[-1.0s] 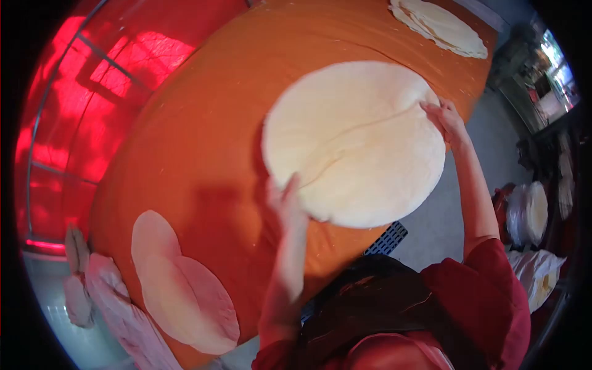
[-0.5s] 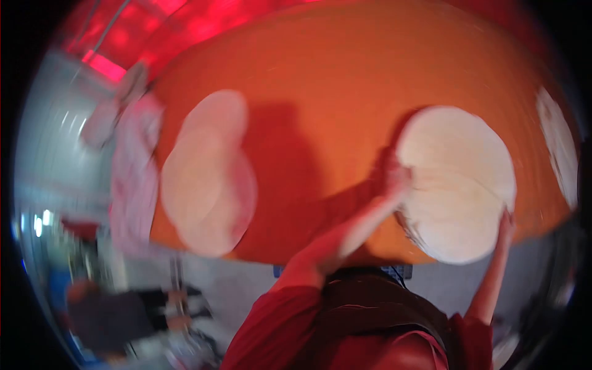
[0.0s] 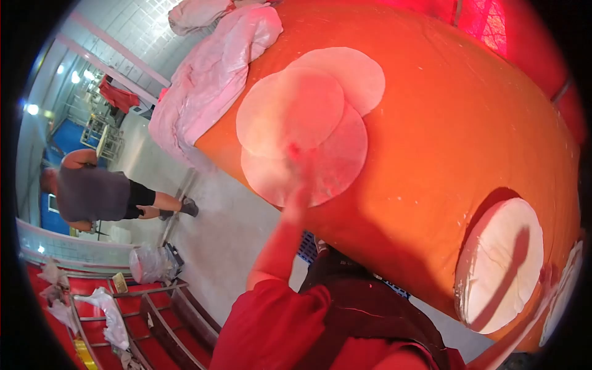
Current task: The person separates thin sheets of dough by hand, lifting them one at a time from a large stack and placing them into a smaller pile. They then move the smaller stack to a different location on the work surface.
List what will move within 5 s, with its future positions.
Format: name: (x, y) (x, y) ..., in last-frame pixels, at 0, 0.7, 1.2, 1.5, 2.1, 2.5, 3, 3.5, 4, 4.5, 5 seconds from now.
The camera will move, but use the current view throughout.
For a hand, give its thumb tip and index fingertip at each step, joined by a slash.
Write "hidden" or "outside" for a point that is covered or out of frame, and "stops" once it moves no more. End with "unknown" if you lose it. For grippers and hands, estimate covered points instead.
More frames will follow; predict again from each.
thin round dough sheet: (290, 111) (278, 98) (295, 139) (294, 136) (275, 124) (352, 31) (315, 120) (315, 122) (323, 125) stops
left hand: (313, 159)/(314, 157) (247, 157)/(243, 150) (250, 178)/(260, 173) (246, 173)/(256, 162) (271, 153)/(274, 146) (280, 161)/(277, 154) (270, 156)/(274, 151) (271, 152)/(275, 145) (282, 152)/(280, 150) (281, 160)/(278, 155) (279, 162)/(277, 159)
right hand: (543, 281)/(545, 276) (276, 110)/(272, 105) (290, 189)/(288, 177) (292, 185)/(289, 177) (277, 120)/(281, 121) (375, 18)/(363, 16) (301, 158)/(295, 145) (293, 175)/(292, 152) (310, 177)/(300, 156) (321, 177)/(313, 156) (323, 177)/(317, 161)

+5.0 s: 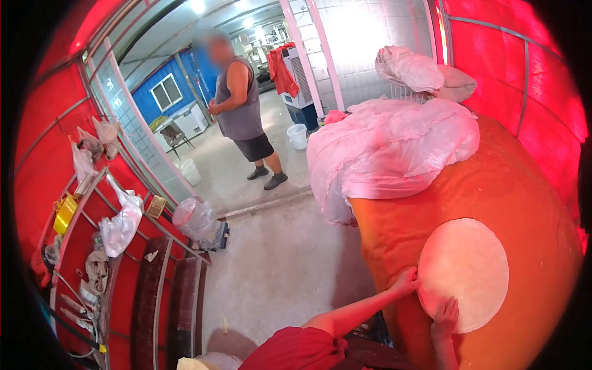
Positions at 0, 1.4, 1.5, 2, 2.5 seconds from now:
thin round dough sheet: (462, 274) (468, 308) (468, 310) (468, 314) (460, 312)
left hand: (421, 280)/(419, 275) (433, 284)/(432, 286) (434, 290)/(434, 289) (437, 294)/(438, 289) (425, 253)/(429, 252)
right hand: (441, 314)/(447, 300) (485, 348)/(485, 347) (481, 352)/(482, 348) (485, 356)/(484, 350) (469, 355)/(473, 353)

